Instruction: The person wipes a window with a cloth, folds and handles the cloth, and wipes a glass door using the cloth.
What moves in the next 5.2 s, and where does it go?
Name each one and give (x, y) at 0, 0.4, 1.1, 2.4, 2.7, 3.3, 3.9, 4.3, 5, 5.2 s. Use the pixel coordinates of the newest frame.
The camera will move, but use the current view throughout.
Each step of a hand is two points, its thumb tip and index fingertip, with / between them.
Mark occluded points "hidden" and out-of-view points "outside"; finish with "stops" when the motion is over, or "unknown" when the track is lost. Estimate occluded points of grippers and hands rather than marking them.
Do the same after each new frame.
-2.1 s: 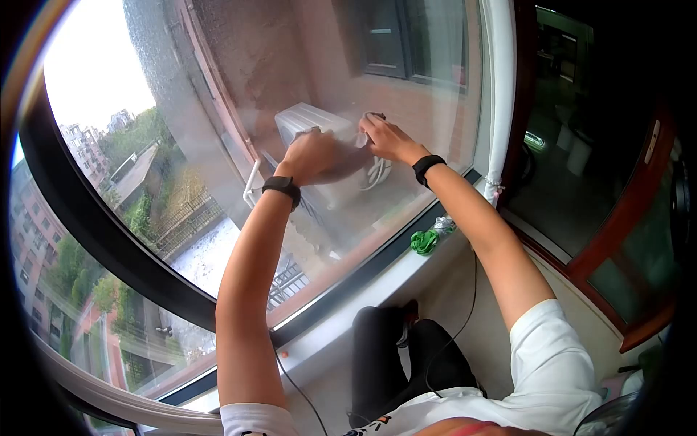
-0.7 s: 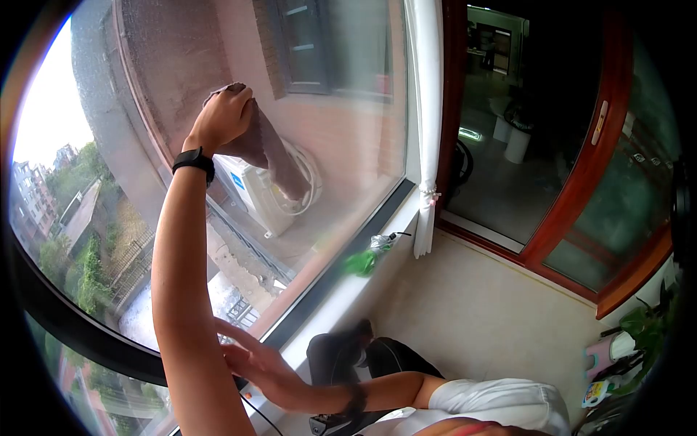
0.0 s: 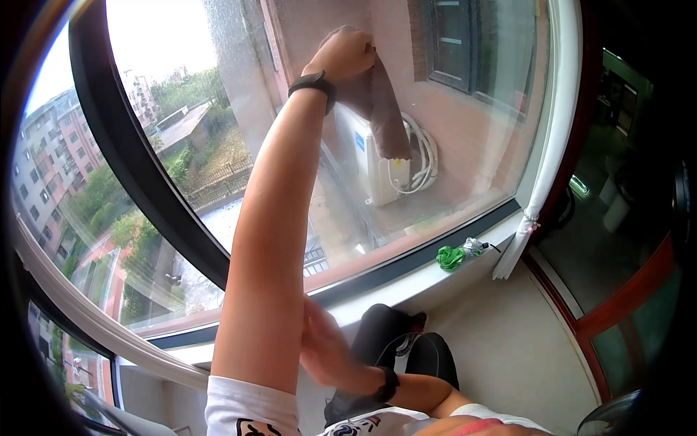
small gray-purple cleaning cloth: (377, 96) (375, 96) (377, 101) (323, 192) (341, 197) (474, 220) (645, 343) hidden hidden hidden
left hand: (371, 53)/(363, 53) (369, 49)/(366, 50) (371, 53)/(368, 50) (299, 176)/(298, 176) (294, 196)/(294, 191) (456, 191)/(455, 198) (650, 320)/(648, 321) unknown
right hand: (291, 337)/(280, 297) (294, 325)/(292, 289) (316, 318)/(297, 304) (329, 194)/(332, 188) (330, 204)/(336, 201) (467, 236)/(474, 225) (640, 356)/(645, 348) unknown

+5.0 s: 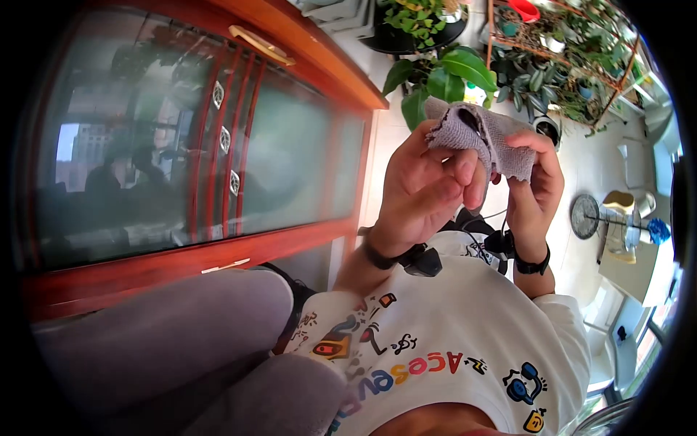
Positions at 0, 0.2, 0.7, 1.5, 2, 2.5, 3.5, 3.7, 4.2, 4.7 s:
small gray-purple cleaning cloth: (479, 133) (410, 63) outside outside (222, 36) (183, 101) (166, 128) (165, 126) (163, 133) (168, 143)
left hand: (455, 192)/(460, 121) (385, 100)/(376, 49) outside (285, 2)/(272, 2) (239, 46)/(233, 41) (202, 100)/(201, 89) (173, 135)/(174, 123) (172, 130)/(174, 119) (163, 151)/(166, 138) (167, 162)/(170, 149)
right hand: (506, 174)/(510, 137) (458, 96)/(447, 59) outside outside (216, 39)/(197, 32) (182, 72)/(173, 65) (169, 104)/(161, 97) (169, 102)/(160, 97) (169, 111)/(162, 105) (174, 124)/(166, 117)

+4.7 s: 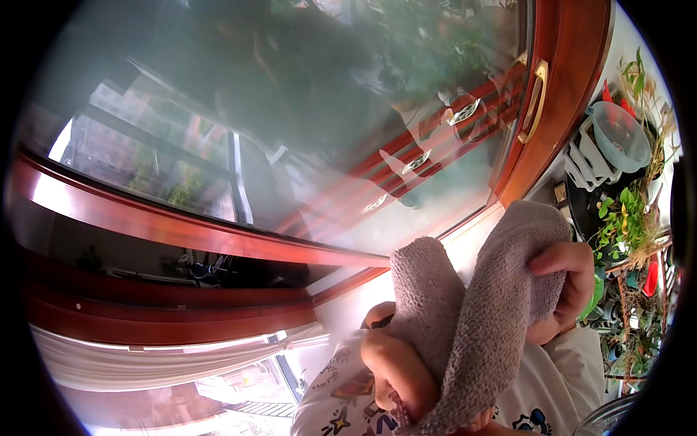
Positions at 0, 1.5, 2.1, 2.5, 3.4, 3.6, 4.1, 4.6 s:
small gray-purple cleaning cloth: (477, 311) (482, 320) (463, 223) (440, 216) (443, 244) (445, 254) (451, 255) (452, 249)
left hand: (460, 387)/(482, 362) (424, 387)/(419, 390) (416, 305)/(415, 261) (360, 233)/(362, 229) (382, 308)/(377, 247) (390, 319)/(376, 254) (407, 324)/(382, 257) (411, 320)/(383, 257)
right hand: (515, 288)/(529, 262) (514, 301)/(523, 271) (513, 231)/(516, 187) (487, 189)/(492, 164) (500, 200)/(481, 172) (506, 208)/(486, 175) (514, 210)/(496, 177) (513, 210)/(496, 177)

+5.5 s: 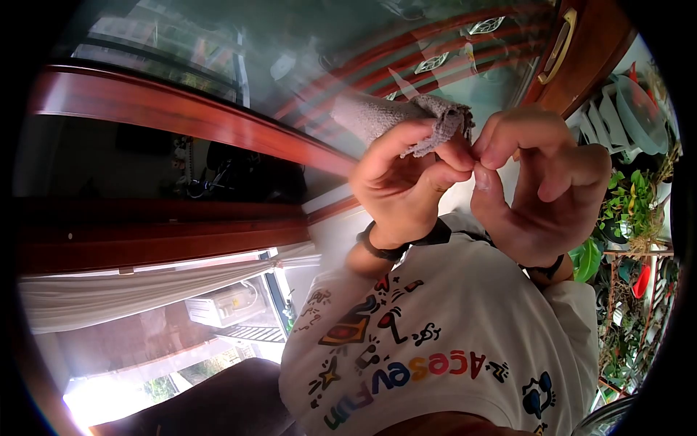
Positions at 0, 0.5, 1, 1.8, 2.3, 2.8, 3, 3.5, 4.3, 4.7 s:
small gray-purple cleaning cloth: (405, 118) (394, 136) (388, 146) (418, 117) (428, 119) (448, 92) (457, 87) (438, 88) (463, 98) (450, 105)
left hand: (463, 170)/(416, 112) (468, 169)/(442, 136) (467, 152)/(456, 138) (479, 149)/(452, 106) (497, 148)/(490, 114) (508, 137)/(491, 81) (504, 132)/(478, 71) (499, 127)/(477, 72) (496, 138)/(472, 74) (497, 139)/(477, 84)
right hand: (474, 176)/(545, 184) (474, 176)/(541, 191) (471, 162)/(537, 171) (488, 158)/(557, 174) (499, 149)/(567, 167) (511, 131)/(568, 157) (509, 128)/(563, 153) (502, 128)/(568, 149) (504, 139)/(558, 171) (502, 134)/(558, 167)

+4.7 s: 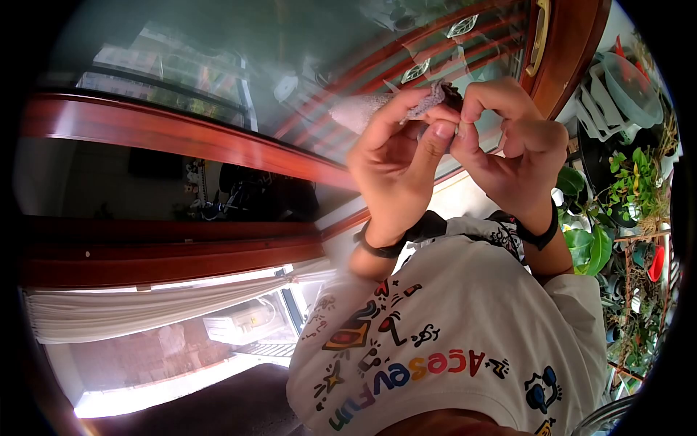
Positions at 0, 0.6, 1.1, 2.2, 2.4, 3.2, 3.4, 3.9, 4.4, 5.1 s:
small gray-purple cleaning cloth: (397, 105) (421, 91) (438, 126) (363, 45) outside hidden (78, 67) hidden hidden hidden
left hand: (447, 126)/(418, 81) (432, 134)/(401, 70) (406, 151)/(397, 66) (282, 52)/(281, 42) (172, 25)/(184, 23) unknown
right hand: (450, 121)/(505, 139) (446, 127)/(518, 139) (448, 131)/(473, 81) outside outside unknown

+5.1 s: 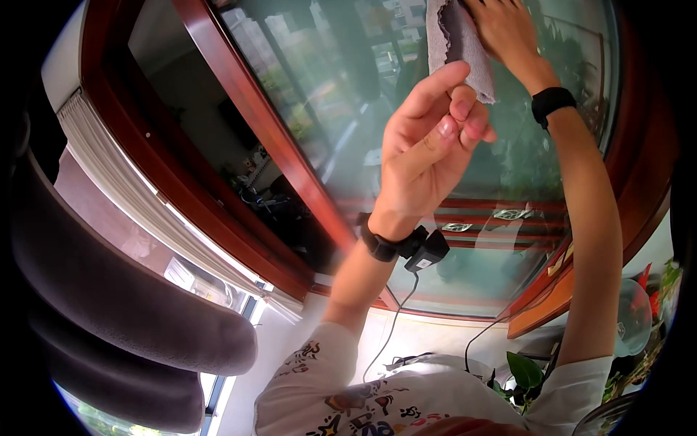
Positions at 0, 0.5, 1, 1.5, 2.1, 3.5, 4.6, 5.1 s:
small gray-purple cleaning cloth: (457, 46) (460, 46) (460, 42) (463, 42) (462, 43) (462, 45) outside (451, 9)
left hand: (451, 127)/(457, 54) (509, 238)/(497, 204) (455, 422)/(454, 395) (453, 424)/(455, 398) (418, 407)/(430, 394) (466, 399)/(456, 383) outside outside
right hand: (464, 1)/outside outside (461, 0)/outside (462, 0)/outside (465, 5)/outside (467, 6)/outside outside (478, 24)/(492, 11)

